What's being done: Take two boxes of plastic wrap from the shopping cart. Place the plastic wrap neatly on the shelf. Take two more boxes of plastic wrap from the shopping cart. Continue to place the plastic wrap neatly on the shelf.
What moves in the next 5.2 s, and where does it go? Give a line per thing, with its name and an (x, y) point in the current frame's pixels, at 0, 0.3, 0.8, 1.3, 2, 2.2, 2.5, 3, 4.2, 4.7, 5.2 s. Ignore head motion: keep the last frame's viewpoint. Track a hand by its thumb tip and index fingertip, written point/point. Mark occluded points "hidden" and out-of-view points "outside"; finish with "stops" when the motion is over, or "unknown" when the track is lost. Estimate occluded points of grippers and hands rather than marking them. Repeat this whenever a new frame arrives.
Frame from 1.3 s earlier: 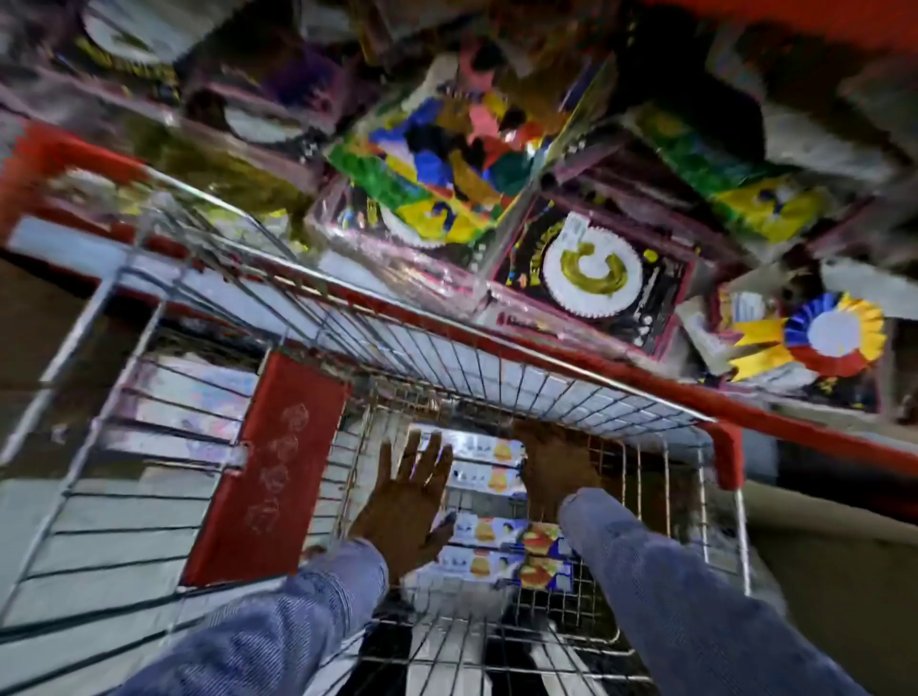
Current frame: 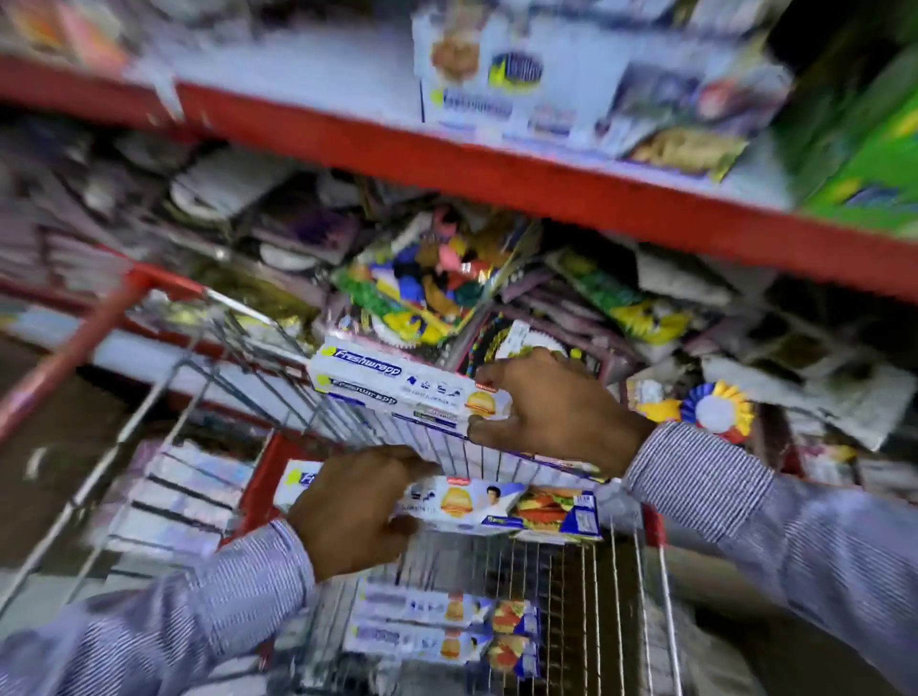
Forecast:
white Freshwrapp box: (459, 402) (525, 87) outside outside outside outside outside outside outside outside hidden
white Freshwrapp box: (438, 499) (479, 293) (581, 73) (576, 63) (602, 0) (607, 3) outside stops
white Freshwrapp box: (448, 608) (448, 608) (448, 608) (448, 608) (448, 608) (448, 608) (448, 608) (448, 608) (443, 530) (469, 260) outside
white Freshwrapp box: (442, 646) (442, 646) (442, 646) (442, 646) (442, 646) (442, 646) (442, 646) (442, 646) (438, 623) (449, 453) (566, 95)
left hand: (416, 521)/(441, 463) (426, 325)/(461, 242) (548, 75)/(584, 6) (552, 68)/(577, 5) outside outside (568, 141)/(576, 4) (423, 542)/(415, 478) (416, 627)/(435, 606) (427, 485)/(451, 422) (529, 131)/(552, 83)
right hand: (463, 427)/(469, 389) (529, 116)/(542, 65) outside outside outside outside (666, 61)/outside (503, 535)/(500, 483) (469, 557)/(469, 519) (516, 317)/(514, 268) outside

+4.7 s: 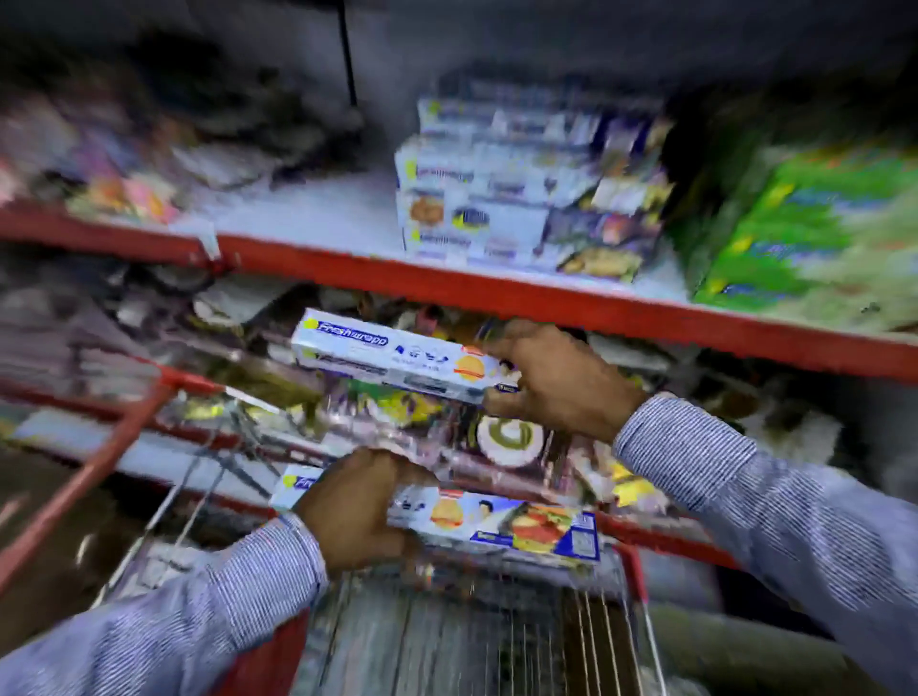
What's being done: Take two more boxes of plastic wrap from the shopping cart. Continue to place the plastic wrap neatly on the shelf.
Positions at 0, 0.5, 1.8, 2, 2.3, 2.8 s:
white Freshwrapp box: (442, 366) (512, 152) (543, 104) (538, 112) stops
white Freshwrapp box: (436, 514) (496, 255) (533, 138) (531, 141) (532, 144) (532, 151)
left hand: (420, 541)/(437, 490) (473, 286)/(488, 251) (524, 151)/(529, 122) (517, 150)/(528, 123) (509, 154)/(524, 112) (506, 167)/(501, 110)
right hand: (478, 404)/(477, 366) (558, 187)/(553, 162) (575, 123)/(569, 126) (581, 121)/(577, 123) (588, 125)/(585, 117) (556, 160)/(580, 95)

